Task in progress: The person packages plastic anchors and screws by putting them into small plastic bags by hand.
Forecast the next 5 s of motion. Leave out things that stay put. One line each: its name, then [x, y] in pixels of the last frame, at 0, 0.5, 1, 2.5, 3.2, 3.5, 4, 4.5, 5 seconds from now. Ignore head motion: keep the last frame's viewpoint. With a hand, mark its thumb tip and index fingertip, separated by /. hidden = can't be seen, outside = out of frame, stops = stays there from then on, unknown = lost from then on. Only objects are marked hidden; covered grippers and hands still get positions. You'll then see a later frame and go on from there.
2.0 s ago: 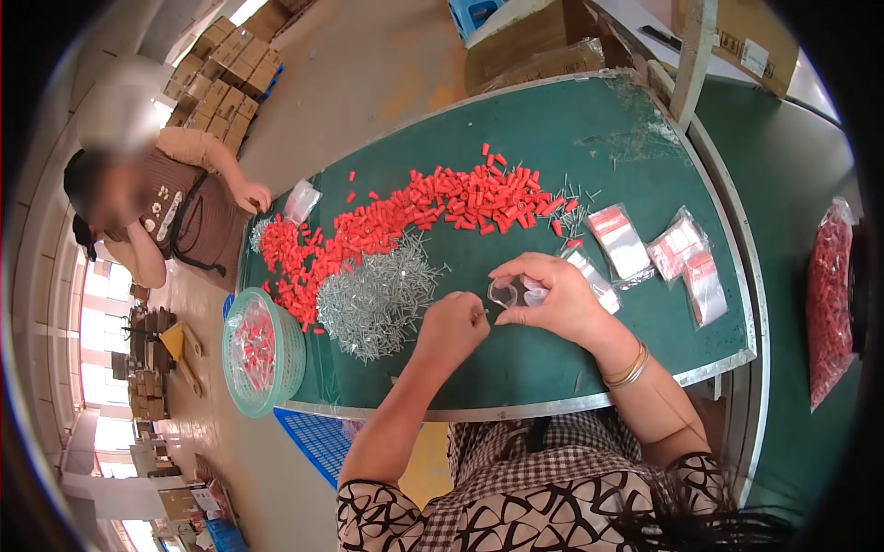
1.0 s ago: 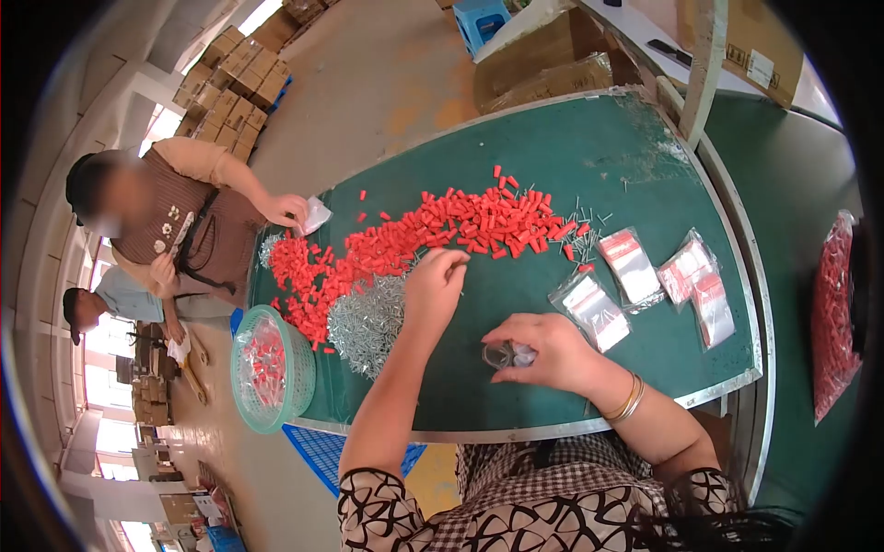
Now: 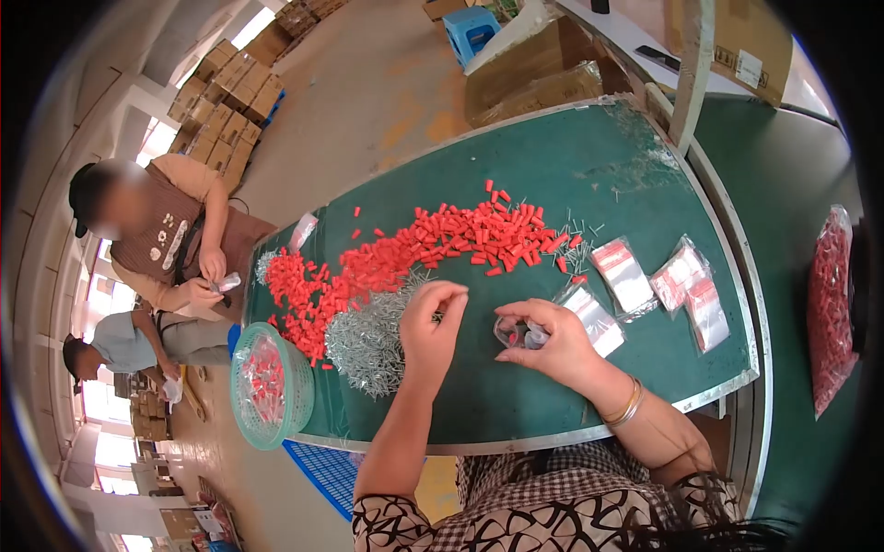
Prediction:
small clear zip bag: [511, 333] [513, 329] [509, 334] [490, 358] [486, 360] [393, 366] hidden hidden hidden
folded bunch of empty clear bags: [536, 335] [539, 332] [536, 337] [528, 348] [527, 345] [535, 325] [520, 349] [521, 345] [524, 341]
pinch of red plastic anchors: [512, 337] [513, 336] hidden hidden [487, 362] [397, 367] hidden hidden hidden
left hand: [468, 306]/[460, 292] [485, 276]/[480, 270] [512, 355]/[504, 337] [477, 363]/[474, 359] [472, 363]/[468, 360] [364, 373]/[368, 370] [464, 367]/[466, 356] [504, 348]/[506, 349] [515, 346]/[511, 344]
right hand: [502, 360]/[501, 315] [505, 357]/[504, 311] [509, 354]/[503, 314] [501, 354]/[499, 348] [502, 351]/[502, 348] [511, 331]/[500, 328] [501, 342]/[482, 328] [505, 336]/[489, 333] [502, 345]/[485, 335]

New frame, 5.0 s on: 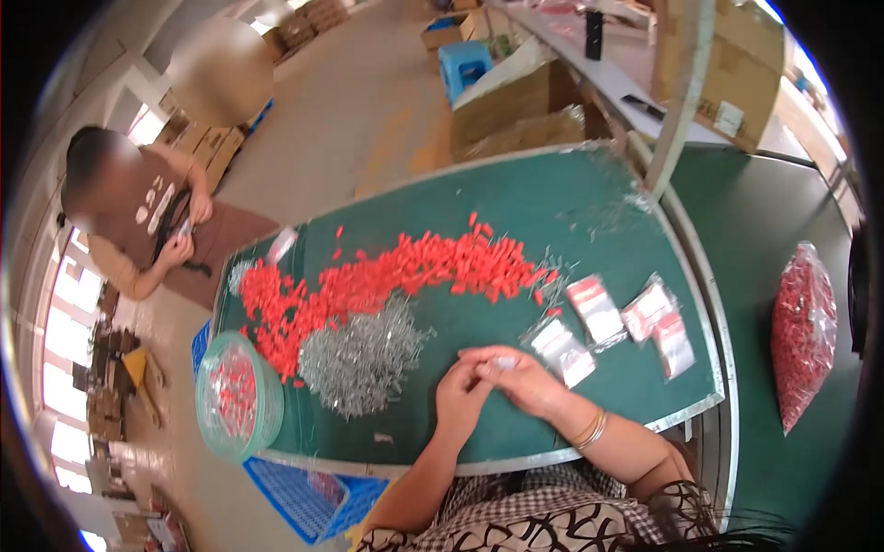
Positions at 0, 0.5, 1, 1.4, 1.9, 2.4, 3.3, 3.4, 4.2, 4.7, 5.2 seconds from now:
small clear zip bag: hidden hidden [489, 365] [463, 381] [465, 402] [471, 396] [473, 396] [469, 394] [476, 369] stops
folded bunch of empty clear bags: [503, 364] [507, 360] [511, 356] [510, 360] [495, 387] [501, 378] [504, 378] [502, 377] [495, 387] [502, 375] [495, 385]
left hand: [492, 370]/[488, 369] [491, 375]/[488, 364] [474, 368]/[477, 361] [441, 379]/[444, 368] [457, 394]/[458, 388] [462, 381]/[467, 374] [465, 383]/[468, 378] [462, 381]/[464, 377] [467, 383]/[464, 380] [453, 379]/[456, 378] [470, 379]/[468, 380]
right hand: [482, 367]/[466, 358] [484, 362]/[472, 359] [495, 348]/[481, 347] [486, 363]/[478, 357] [470, 395]/[476, 395] [472, 383]/[481, 390] [476, 390]/[483, 391] [473, 384]/[478, 390] [477, 388]/[481, 384] [484, 380]/[487, 376] [481, 386]/[486, 383]

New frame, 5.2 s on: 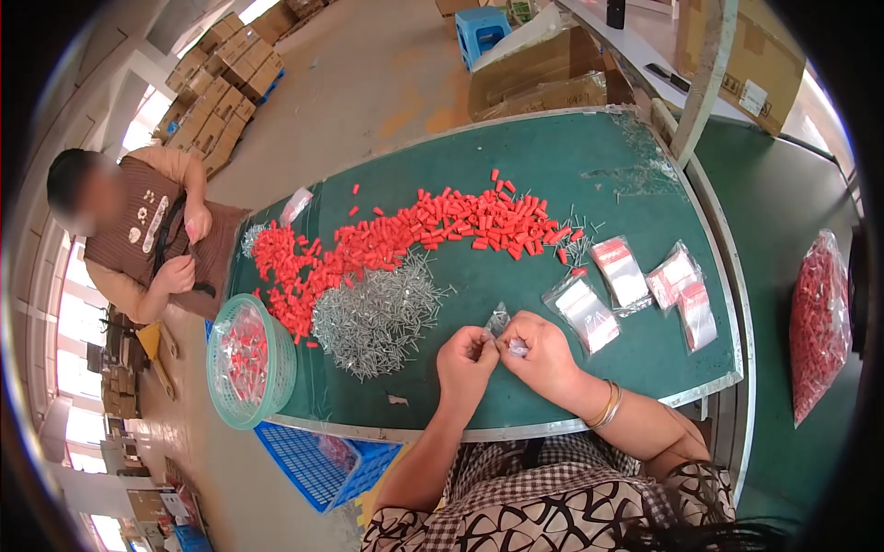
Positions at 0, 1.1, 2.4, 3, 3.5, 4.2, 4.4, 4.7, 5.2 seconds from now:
small clear zip bag: [497, 324] [497, 322] [495, 338] [497, 347] [496, 339] stops
pinch of silver screws: hidden hidden hidden hidden hidden [410, 304] [437, 314] [491, 339] hidden
left hand: [491, 340]/[490, 341] [493, 327]/[493, 326] [478, 333]/[479, 334] [479, 340]/[483, 339] [417, 316]/[408, 300] [406, 303]/[411, 301] [427, 314]/[434, 311] [485, 341]/[484, 333] [477, 351]/[486, 338]
right hand: [503, 347]/[509, 344] [509, 338]/[515, 333] [499, 356]/[490, 317] [495, 368]/[489, 328] stops

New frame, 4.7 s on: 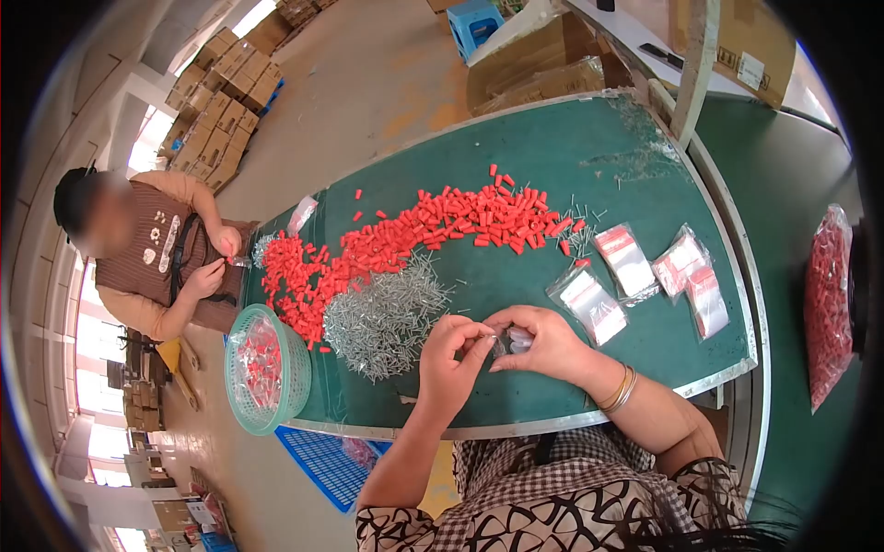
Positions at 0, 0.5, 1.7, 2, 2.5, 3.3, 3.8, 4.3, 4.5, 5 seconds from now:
small clear zip bag: [501, 342] [502, 337] [506, 323] [508, 320] [506, 326] [504, 330] [499, 332] [496, 338] stops
folded bunch of empty clear bags: [519, 339] [523, 335] [526, 326] [528, 323] [525, 326] stops
pinch of red plastic anchors: hidden hidden [476, 223] [470, 273] [503, 325] hidden hidden [495, 344] stops
left hand: [487, 339]/[486, 331] [479, 349]/[487, 336] [479, 244]/[484, 233] [473, 285]/[474, 272] [487, 333]/[495, 318] [494, 348]/[508, 330] [483, 339]/[484, 327] [481, 337]/[479, 326] [483, 336]/[480, 326] [485, 336]/[484, 332]
right hand: [495, 370]/[488, 327] [495, 367]/[491, 321] [498, 355]/[494, 313] [500, 350]/[498, 308] [497, 350]/[495, 311] [496, 357]/[485, 324] [496, 346]/[494, 316] [505, 329]/[499, 324] [507, 329]/[503, 322] [505, 336]/[505, 332]

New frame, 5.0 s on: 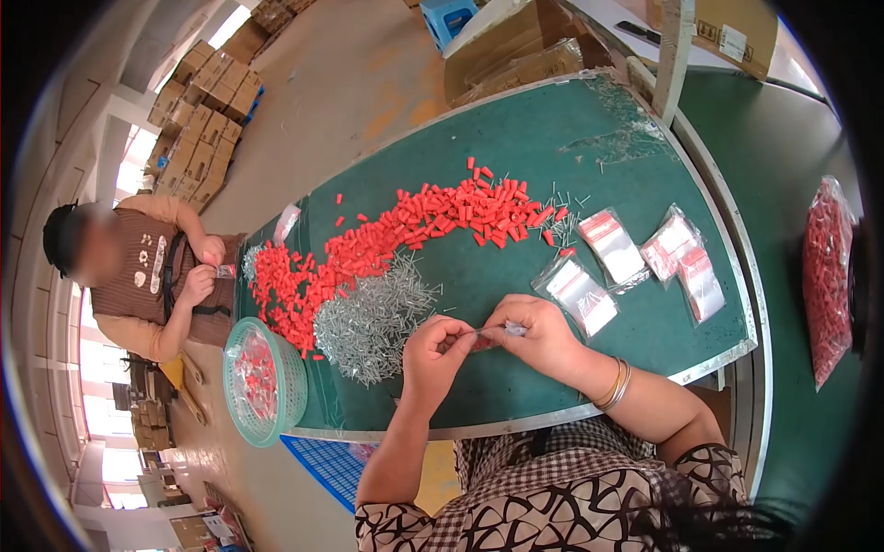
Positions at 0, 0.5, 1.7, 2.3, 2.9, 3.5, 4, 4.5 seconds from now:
left hand: [470, 336]/[469, 332] [466, 339]/[466, 338] [459, 344]/[455, 341] [329, 377]/[319, 364] [491, 337]/[489, 336] [466, 348]/[463, 312] [470, 339]/[470, 331] [476, 331]/[480, 328]
right hand: [490, 335]/[490, 331] [489, 338]/[489, 332] [490, 333]/[491, 333] [488, 321]/[464, 317] [493, 319]/[476, 321] [481, 343]/[478, 327] [485, 345]/[483, 346] [484, 339]/[496, 342]

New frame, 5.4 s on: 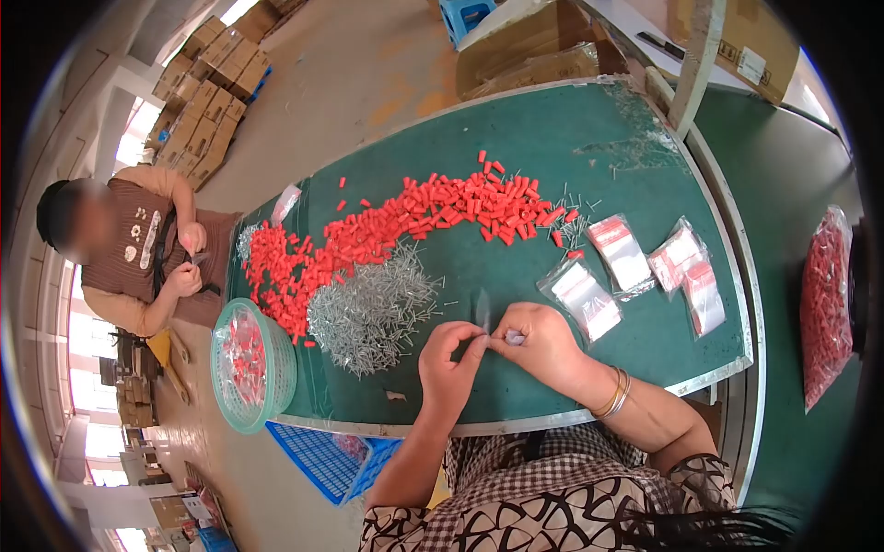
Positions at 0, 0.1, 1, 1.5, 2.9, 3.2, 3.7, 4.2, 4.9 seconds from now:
small clear zip bag: [482, 312] [492, 320] [493, 320] [484, 348] [483, 346] [485, 342] [484, 341] [487, 338] [496, 321]
folded bunch of empty clear bags: [514, 337] [511, 338] [513, 341] [503, 352] [508, 346] [508, 342] [509, 343] [512, 340] [520, 324]
pinch of silver screws: hidden hidden hidden hidden [422, 303] [441, 331] hidden hidden hidden
pinch of red plastic anchors: hidden hidden hidden hidden hidden hidden hidden [452, 209] [459, 272]
left hand: [482, 339]/[475, 331] [478, 336]/[476, 332] [484, 329]/[477, 318] [473, 343]/[455, 306] [414, 307]/[411, 304] [431, 327]/[435, 323] [458, 338]/[457, 327] [450, 223]/[452, 203] [449, 279]/[455, 266]
right hand: [494, 341]/[505, 337] [489, 343]/[499, 339] [501, 341]/[514, 337] [490, 372]/[471, 326] [484, 373]/[473, 330] [483, 372]/[473, 327] [482, 373]/[472, 324] [485, 368]/[475, 321] [490, 349]/[486, 304]

